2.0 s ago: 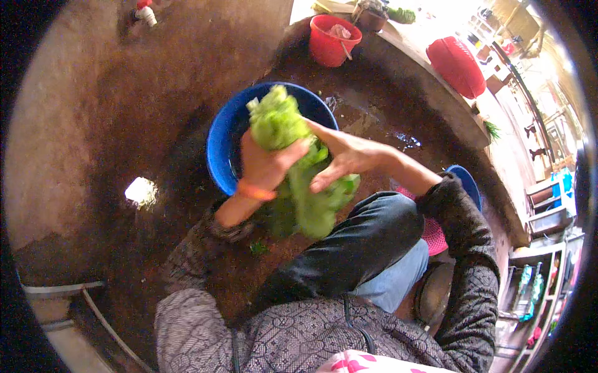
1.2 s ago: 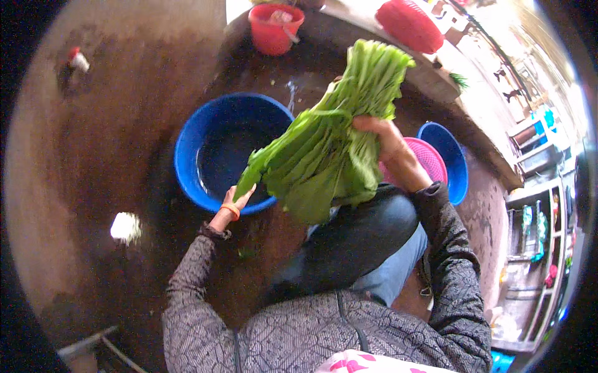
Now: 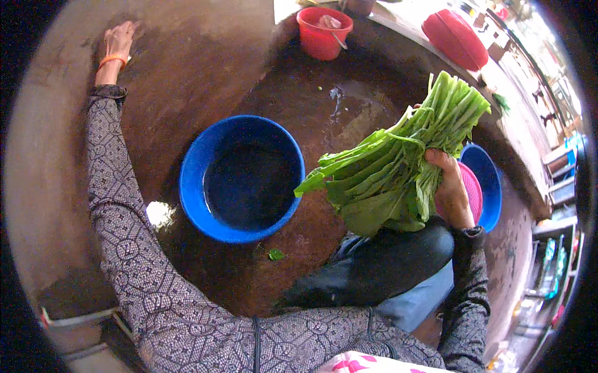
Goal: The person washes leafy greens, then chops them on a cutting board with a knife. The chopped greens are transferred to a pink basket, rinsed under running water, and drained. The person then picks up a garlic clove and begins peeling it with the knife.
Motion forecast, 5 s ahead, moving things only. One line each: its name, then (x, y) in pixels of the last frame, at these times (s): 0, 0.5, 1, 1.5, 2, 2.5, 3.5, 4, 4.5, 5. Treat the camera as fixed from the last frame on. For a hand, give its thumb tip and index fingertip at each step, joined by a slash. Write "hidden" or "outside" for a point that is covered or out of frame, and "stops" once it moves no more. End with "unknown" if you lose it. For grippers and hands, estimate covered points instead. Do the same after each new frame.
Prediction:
bunch of leafy greens: (397, 159) (411, 148) (462, 134) (505, 206) (479, 251) (465, 249) (462, 246) stops
red tap handle: (122, 35) outside outside hidden hidden hidden hidden hidden hidden hidden
long kitchen knife: hidden hidden (490, 283) (490, 283) (477, 297) (470, 292) (461, 287) (465, 287) (464, 283) (461, 289)
left hand: (132, 25)/(129, 27) (275, 26)/(275, 25) (465, 157)/(466, 133) (511, 202)/(516, 193) (483, 261)/(488, 253) (461, 264)/(471, 261) (458, 267)/(467, 266) (459, 264)/(468, 260) stops
right hand: (431, 151)/(418, 125) (420, 139)/(418, 122) (441, 153)/(481, 118) (510, 230)/(525, 193) (459, 312)/(465, 314) (455, 306)/(466, 303) (440, 302)/(440, 304) (445, 300)/(444, 303) (443, 298)/(443, 300) (439, 305)/(439, 309)

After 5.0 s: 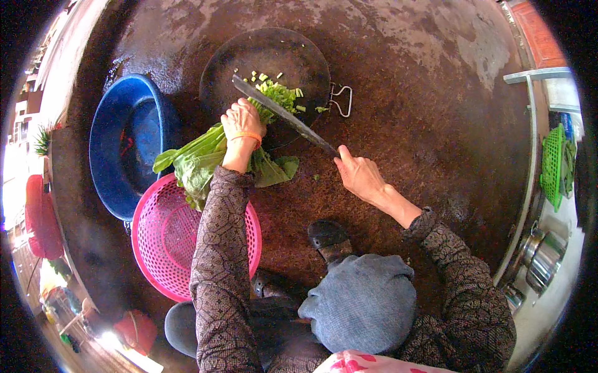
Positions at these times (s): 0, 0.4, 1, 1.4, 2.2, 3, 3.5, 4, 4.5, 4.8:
bunch of leafy greens: (222, 145) (221, 143) (225, 143) (220, 135) (225, 138) (226, 136) (234, 135) (241, 135) (244, 134) (205, 125)
long kitchen knife: (297, 125) (275, 109) (267, 113) (277, 107) (284, 108) (285, 119) (276, 113) (273, 117) (269, 119) (274, 112)
left hand: (256, 121)/(243, 108) (254, 122)/(241, 107) (255, 125)/(240, 109) (274, 126)/(235, 84) (253, 132)/(227, 101) (244, 126)/(238, 110) (245, 124)/(232, 111) (251, 126)/(232, 110) (252, 127)/(232, 111) (225, 91)/(221, 86)
right hand: (337, 161)/(343, 154) (310, 140)/(317, 136) (301, 143)/(308, 138) (310, 134)/(317, 130) (322, 147)/(330, 143) (326, 159)/(333, 152) (314, 147)/(322, 144) (305, 150)/(312, 146) (301, 153)/(309, 148) (310, 138)/(318, 134)

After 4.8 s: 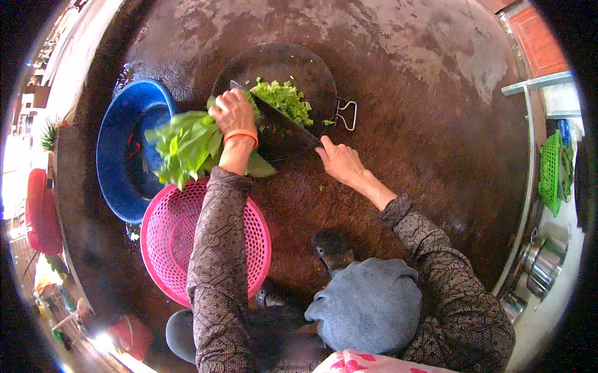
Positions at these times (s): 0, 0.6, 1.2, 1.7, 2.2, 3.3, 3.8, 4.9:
bunch of leafy greens: (217, 132) (256, 123) (256, 123) (254, 123) (266, 122) (270, 122) (271, 118) (266, 118)
long kitchen knife: (285, 123) (294, 108) (299, 129) (306, 133) (300, 123) (287, 127) (278, 129) (297, 128)
left hand: (238, 101)/(234, 95) (267, 154)/(237, 97) (269, 144)/(252, 115) (258, 130)/(254, 116) (270, 138)/(247, 117) (269, 135)/(243, 118) (265, 138)/(246, 121) (254, 135)/(248, 123)
right hand: (319, 150)/(326, 146) (321, 141)/(327, 137) (331, 166)/(338, 162) (344, 175)/(351, 170) (338, 164)/(345, 161) (321, 164)/(330, 161) (308, 160)/(315, 156) (336, 169)/(344, 165)

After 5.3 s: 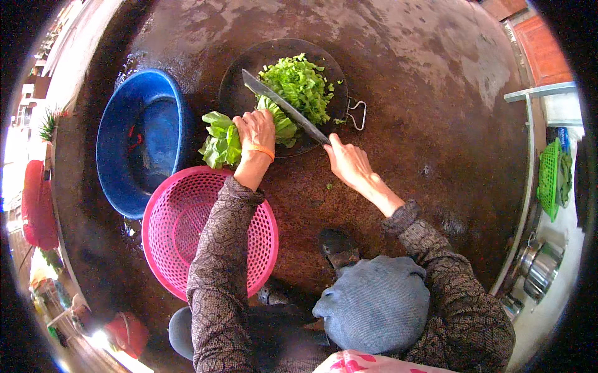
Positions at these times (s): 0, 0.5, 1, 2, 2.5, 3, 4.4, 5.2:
bunch of leafy greens: (271, 110) (274, 107) (281, 109) (283, 111) (279, 99) stops
long kitchen knife: (295, 115) (297, 118) (302, 126) (297, 132) (292, 106) (295, 110) (300, 112) (293, 110)
pink perforated basket: (208, 234) (208, 234) (208, 234) (208, 234) (208, 234) (197, 251) (200, 256) (200, 256)
left hand: (261, 122)/(260, 118) (261, 122)/(260, 115) (272, 125)/(260, 122) (273, 128)/(258, 121) (262, 104)/(259, 97) (260, 123)/(256, 114) (271, 126)/(251, 116) (262, 125)/(243, 106)
right hand: (328, 148)/(335, 144) (330, 148)/(337, 144) (332, 160)/(340, 156) (331, 166)/(340, 161) (320, 137)/(327, 134) (332, 149)/(339, 144) (336, 157)/(344, 151) (323, 147)/(330, 143)

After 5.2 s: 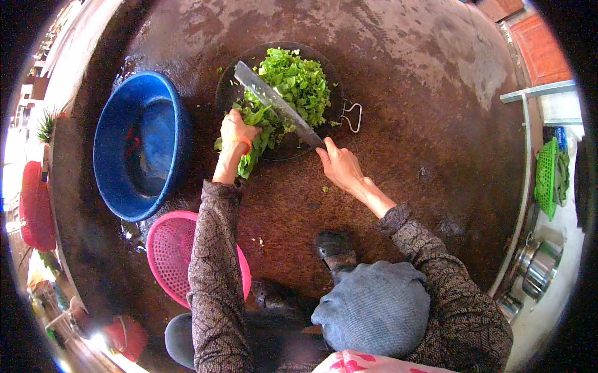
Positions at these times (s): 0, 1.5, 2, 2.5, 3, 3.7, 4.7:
long kitchen knife: (290, 114) (285, 113) (274, 126) (278, 118) (272, 131) (281, 128) (280, 136)
left hand: (259, 129)/(239, 110) (265, 129)/(249, 118) (261, 136)/(253, 123) (248, 128)/(238, 123) (251, 131)/(242, 125) (249, 132)/(243, 125) (245, 139)/(240, 127)
right hand: (320, 151)/(327, 147) (319, 151)/(327, 147) (308, 157)/(317, 154) (315, 151)/(323, 149) (309, 160)/(315, 154) (317, 159)/(326, 156) (313, 158)/(323, 154)

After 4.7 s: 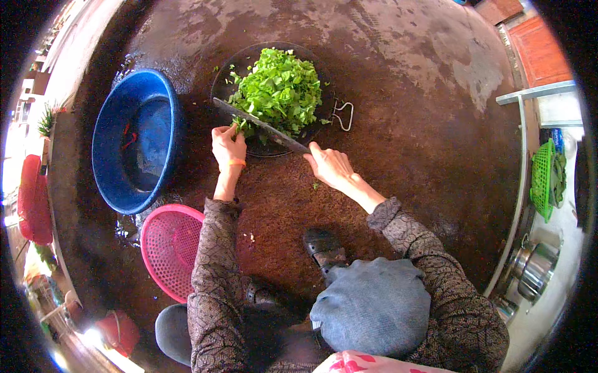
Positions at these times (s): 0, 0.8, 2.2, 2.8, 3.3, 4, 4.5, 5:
long kitchen knife: (273, 132) (264, 136) (270, 141) (270, 146) (295, 114) (345, 92) (348, 96) (339, 77)
left hand: (239, 136)/(234, 124) (247, 139)/(236, 132) (242, 142)/(236, 136) (241, 140)/(235, 138) (245, 137)/(227, 129) (260, 134)/(226, 128) (265, 133)/(217, 115) (283, 123)/(232, 88)
right hand: (305, 155)/(315, 152) (295, 162)/(304, 157) (305, 164)/(314, 161) (306, 172)/(312, 168) (329, 157)/(334, 153) (360, 113)/(359, 121) (367, 123)/(370, 123) (277, 61)/(283, 42)

